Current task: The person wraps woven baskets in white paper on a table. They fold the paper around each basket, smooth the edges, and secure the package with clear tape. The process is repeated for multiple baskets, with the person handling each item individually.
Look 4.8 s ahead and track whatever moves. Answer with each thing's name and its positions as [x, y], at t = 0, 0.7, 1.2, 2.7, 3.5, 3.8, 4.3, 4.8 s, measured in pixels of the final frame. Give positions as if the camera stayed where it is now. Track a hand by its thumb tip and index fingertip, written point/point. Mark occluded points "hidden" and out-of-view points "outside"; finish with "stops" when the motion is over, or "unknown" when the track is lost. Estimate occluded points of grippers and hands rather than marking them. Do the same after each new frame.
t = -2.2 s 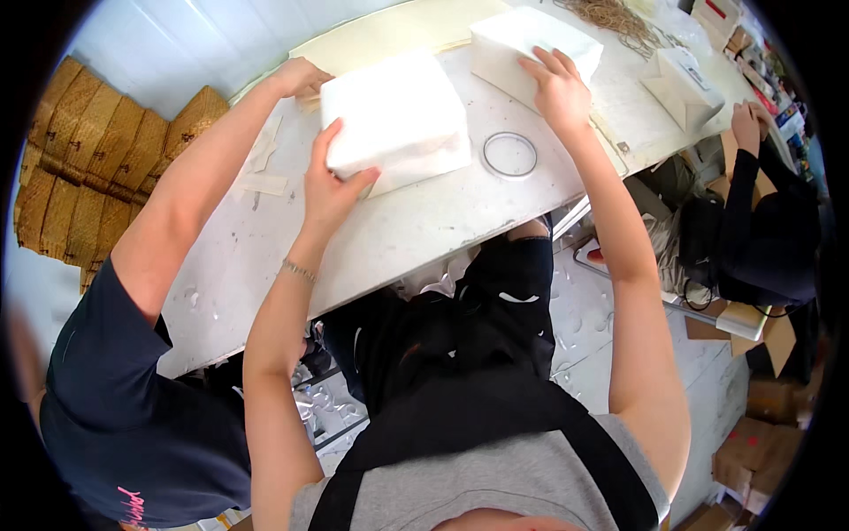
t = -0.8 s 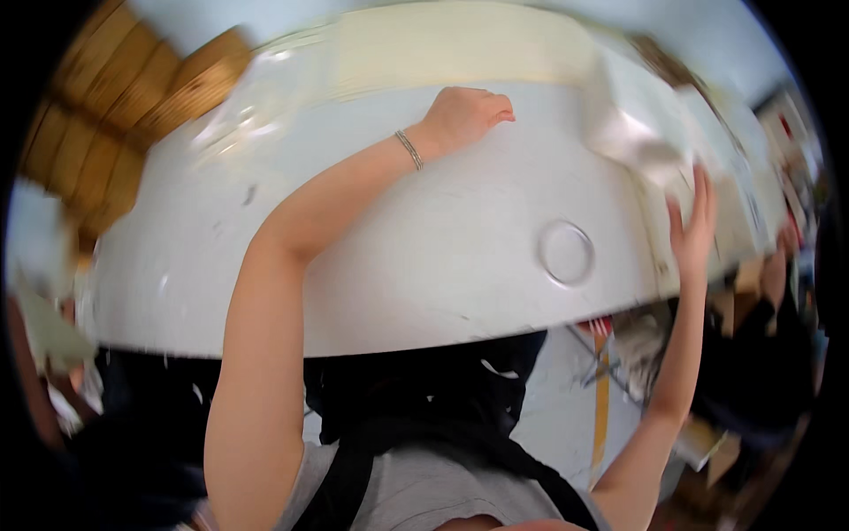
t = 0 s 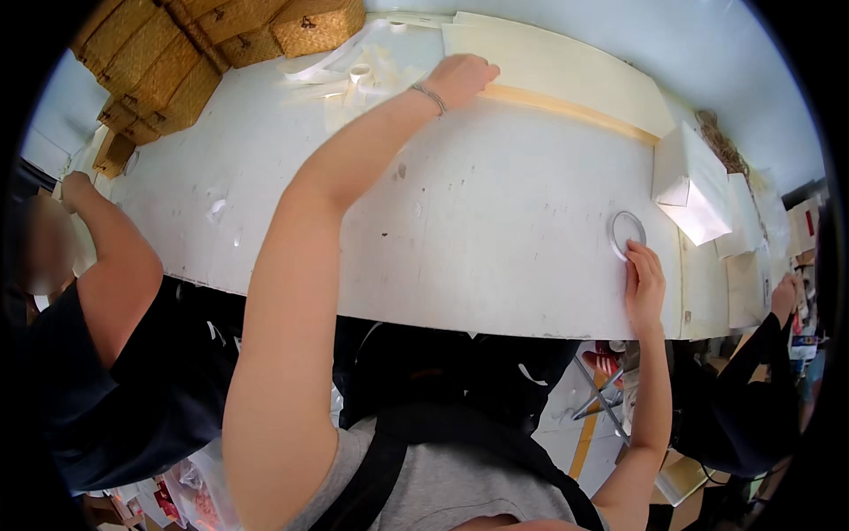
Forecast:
thin tape roll: [627, 235] [588, 214] [590, 284] [409, 87] stops
cream-white wrapping paper sheet: [557, 77] [445, 235] [441, 242] [550, 239] stops
woven lidded basket: hidden hidden hidden outside [441, 223] [444, 206] [437, 214] [397, 215]
left hand: [478, 83]/[478, 80] [354, 357]/[356, 347] [387, 132]/[392, 93] [292, 46]/[266, 19] [347, 196]/[376, 157] [391, 152]/[390, 173] [360, 292]/[368, 253] [309, 301]/[320, 279]
right hand: [632, 260]/[629, 252] [599, 242]/[592, 217] [586, 310]/[587, 301] outside [535, 267]/[509, 252] [511, 252]/[499, 260] [509, 301]/[519, 263] [506, 292]/[517, 258]

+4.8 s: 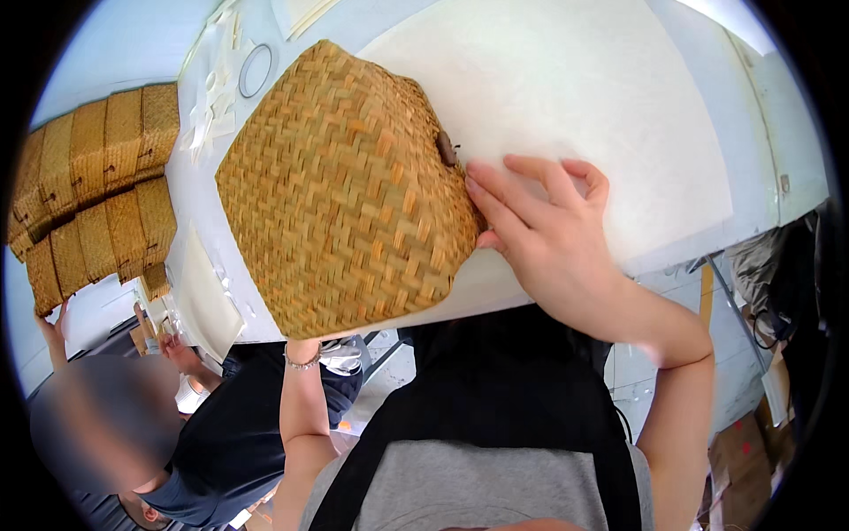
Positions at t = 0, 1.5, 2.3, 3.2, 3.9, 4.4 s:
cream-white wrapping paper sheet: [517, 139] [280, 252] [474, 149] [319, 248] [409, 292] [360, 285]
woven lidded basket: [345, 192] [332, 182] [392, 164] [388, 159] [342, 230] [334, 216]
left hand: [345, 295]/[339, 272] [393, 272]/[303, 201] [397, 282]/[316, 200] [412, 271]/[340, 192] [313, 162]/[270, 152] [272, 197]/[320, 158]
right hand: [489, 242]/[483, 189] [368, 323]/[356, 322] unknown

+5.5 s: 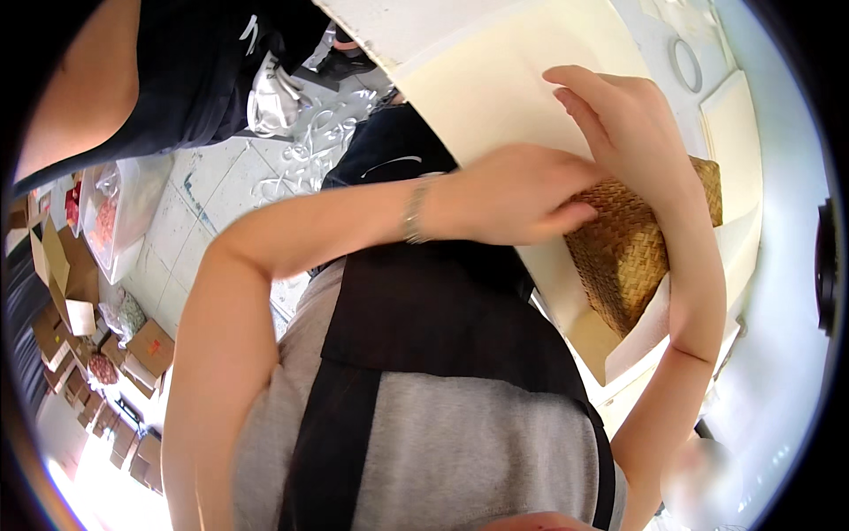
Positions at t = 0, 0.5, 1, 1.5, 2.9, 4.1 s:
cream-white wrapping paper sheet: [537, 133] [538, 170] [573, 202] [560, 196] [567, 161] [620, 216]
woven lidded basket: [637, 239] [637, 239] [637, 239] [637, 239] [637, 239] [675, 233]
left hand: [586, 209]/[598, 178] [436, 76]/[416, 65] [526, 66]/[521, 57] [526, 78]/[524, 66] unknown
right hand: [562, 98]/[555, 86] [557, 95]/[540, 76] [553, 72]/[554, 57] [552, 72]/[554, 69] [709, 30]/[693, 18] [800, 306]/[803, 280]

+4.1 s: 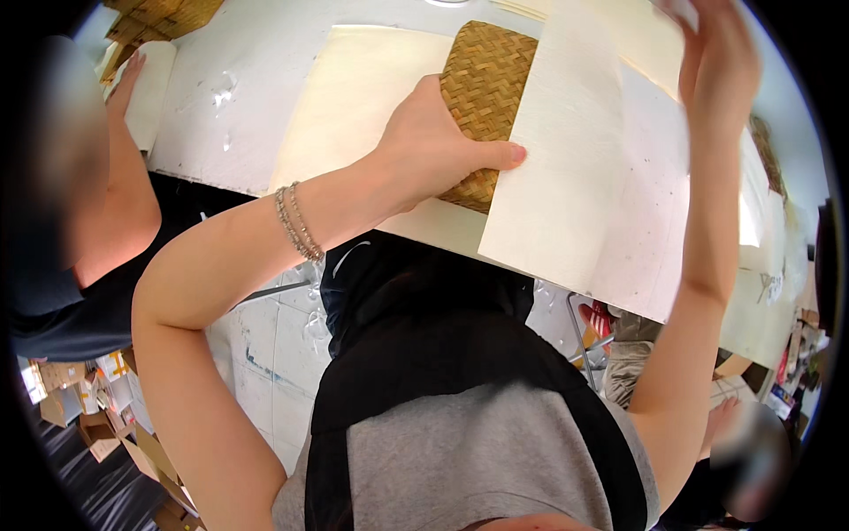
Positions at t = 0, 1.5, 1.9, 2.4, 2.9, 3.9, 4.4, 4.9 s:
cream-white wrapping paper sheet: [458, 146] [419, 158] [426, 146] [486, 131] [502, 126] [510, 155] [518, 150] [526, 151]
woven lidded basket: [488, 106] [477, 146] [477, 146] [477, 146] [477, 146] [477, 146] hidden hidden
left hand: [517, 160]/[488, 113] [322, 97]/[300, 95] [323, 46]/[290, 52] [525, 53]/outside [531, 83]/outside [395, 208]/[381, 189] [432, 226]/[407, 109] [497, 146]/[469, 44]
right hand: outside [529, 161]/[530, 68] [524, 160]/[532, 74] [493, 151]/[509, 58] [554, 89]/[538, 47] [547, 71]/[543, 65] [551, 73]/[540, 64] [568, 98]/[558, 76]

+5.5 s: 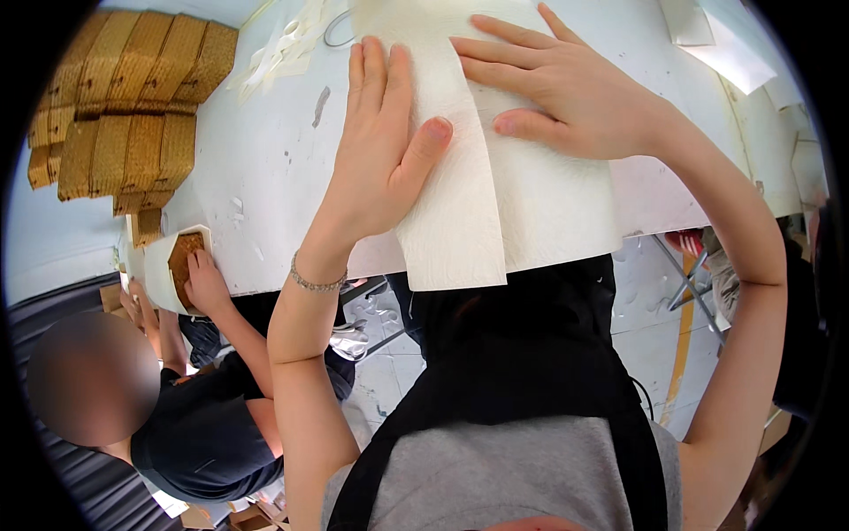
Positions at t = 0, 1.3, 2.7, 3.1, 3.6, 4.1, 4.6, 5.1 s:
cream-white wrapping paper sheet: [497, 146] [496, 155] [483, 121] [471, 104] [470, 99] [474, 108] [476, 117] [485, 132]
left hand: [453, 128]/[398, 53] [461, 123]/[417, 47] [356, 34]/[377, 36] [364, 5]/[373, 42] [431, 22]/outside [448, 15]/[422, 5] [445, 25]/[435, 15] outside
right hand: [496, 121]/[460, 53] [501, 123]/[469, 29] [532, 152]/[498, 118] [537, 165]/[498, 125] [533, 172]/[491, 121] [535, 175]/[501, 127] [531, 165]/[500, 124] [533, 161]/[499, 130]

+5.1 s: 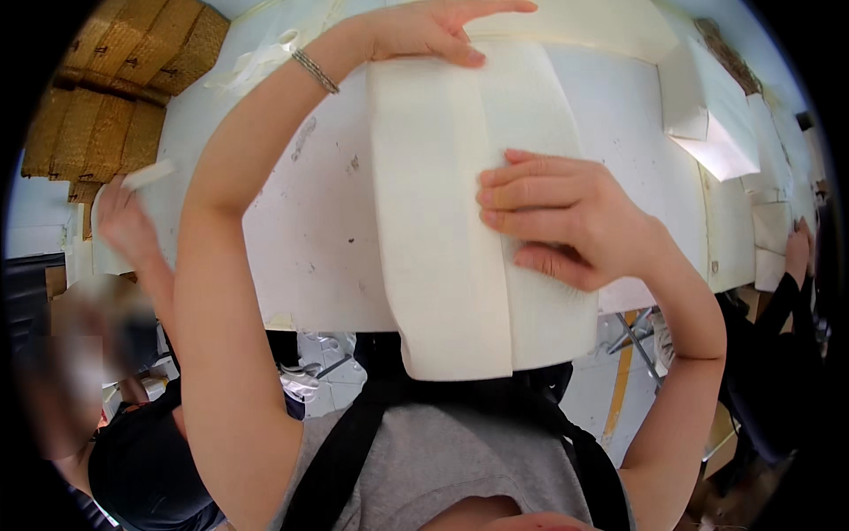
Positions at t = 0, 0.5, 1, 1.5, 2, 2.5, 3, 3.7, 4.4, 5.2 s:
cream-white wrapping paper sheet: [478, 212] [492, 257] [495, 242] [500, 203] [498, 207] [511, 192] [516, 186] [513, 168] stops
woven lidded basket: hidden hidden [498, 278] [495, 244] [496, 249] [503, 240] [511, 230] [531, 209] [508, 163] [513, 164]
left hand: [483, 54]/[514, 30] [460, 286]/[487, 197] [504, 380]/[515, 380] [364, 247]/[383, 142] [422, 212]/[410, 125] [463, 189]/[495, 163] [446, 189]/[491, 153] [489, 256]/[419, 146] [437, 196]/[415, 191] [437, 198]/[417, 200]
right hand: [522, 254]/[497, 222] [523, 219]/[491, 196] [508, 191]/[482, 184] [602, 165]/[551, 134] [575, 225]/[611, 124] [568, 195]/[535, 149] [588, 210]/[560, 172] [550, 221]/[605, 160] [544, 189]/[579, 185] [563, 192]/[581, 201]

